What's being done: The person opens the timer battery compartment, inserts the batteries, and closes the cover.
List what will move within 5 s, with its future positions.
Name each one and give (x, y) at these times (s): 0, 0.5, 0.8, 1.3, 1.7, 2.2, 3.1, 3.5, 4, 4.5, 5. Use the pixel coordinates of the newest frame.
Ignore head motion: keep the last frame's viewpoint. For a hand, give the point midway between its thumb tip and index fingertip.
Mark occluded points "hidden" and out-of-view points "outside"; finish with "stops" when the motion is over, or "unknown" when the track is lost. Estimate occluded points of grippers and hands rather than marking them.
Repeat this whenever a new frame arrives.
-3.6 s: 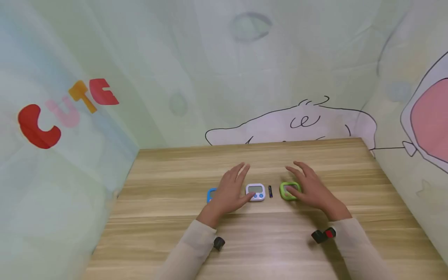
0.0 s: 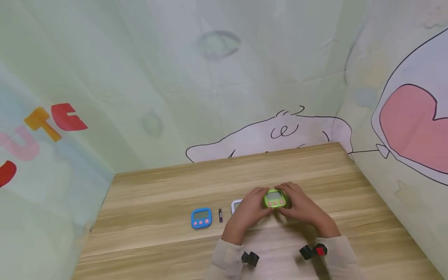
green digital timer: (275, 198) (271, 193) (266, 191) (260, 189) (258, 191) (254, 191) (253, 197) (255, 197) (255, 196) (253, 198) (249, 205)
left hand: (262, 197) (258, 192) (253, 190) (246, 189) (242, 191) (238, 192) (236, 198) stops
right hand: (267, 198) (265, 192) (260, 191) (256, 189) (254, 190) (251, 192) (251, 197) (252, 197) (252, 198) (250, 199) (245, 204)

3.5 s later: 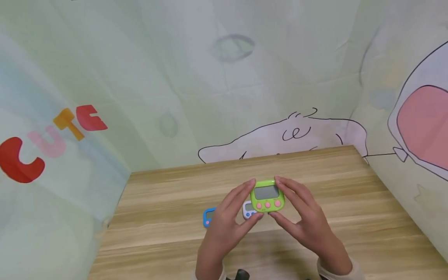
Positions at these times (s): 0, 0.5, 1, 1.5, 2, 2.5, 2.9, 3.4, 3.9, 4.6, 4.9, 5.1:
green digital timer: (267, 196) (267, 196) (266, 197) (262, 204) (262, 204) (261, 204) (260, 202) (260, 200) (265, 192) (264, 193) (265, 196) (266, 197)
green battery cover: hidden hidden hidden hidden hidden hidden hidden (269, 195) (274, 187) (273, 190) (275, 193) (276, 194)
left hand: (251, 197) (250, 197) (249, 198) (247, 198) (250, 202) (251, 204) (249, 199) (248, 194) (250, 193) (246, 189) (250, 190) (252, 190)
right hand: (265, 197) (265, 197) (263, 199) (258, 203) (259, 202) (258, 203) (259, 200) (260, 197) (268, 188) (266, 189) stops

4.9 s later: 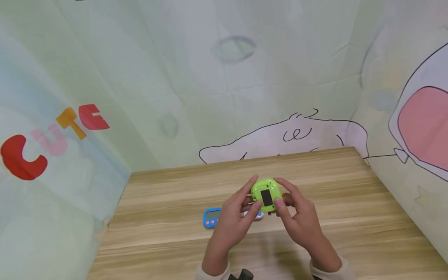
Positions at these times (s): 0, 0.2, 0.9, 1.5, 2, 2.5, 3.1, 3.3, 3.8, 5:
green battery cover: (276, 192) (277, 194) (281, 198) (282, 198) (281, 197) (282, 196) (284, 195) (284, 196) (285, 196) (281, 200)
right hand: (266, 189) (266, 190) (266, 189) (267, 188) (267, 188) (267, 187) (273, 191) stops

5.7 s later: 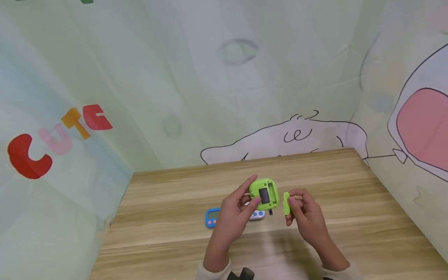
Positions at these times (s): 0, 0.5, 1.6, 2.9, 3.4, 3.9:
green battery cover: (286, 204) (280, 221) (283, 237) (283, 233) (285, 238) (285, 238)
right hand: (279, 197) (270, 214) (272, 231) (277, 230) (280, 216) (283, 207)

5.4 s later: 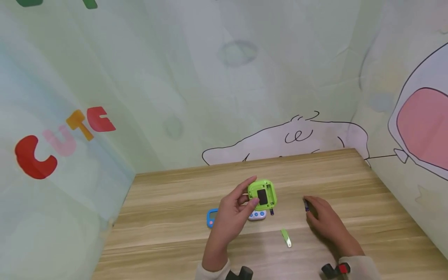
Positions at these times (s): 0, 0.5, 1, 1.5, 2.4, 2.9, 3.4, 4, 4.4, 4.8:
green digital timer: (262, 195) (262, 195) (260, 195) (261, 196) (262, 197) (264, 199) (265, 202) (264, 204) stops
black and blue battery: (307, 205) (306, 206) (306, 207) (299, 202) (283, 195) (283, 200) (275, 206) (273, 211) stops
right hand: (296, 203) (296, 203) (297, 205) (290, 200) (274, 194) (273, 199) (268, 205) stops

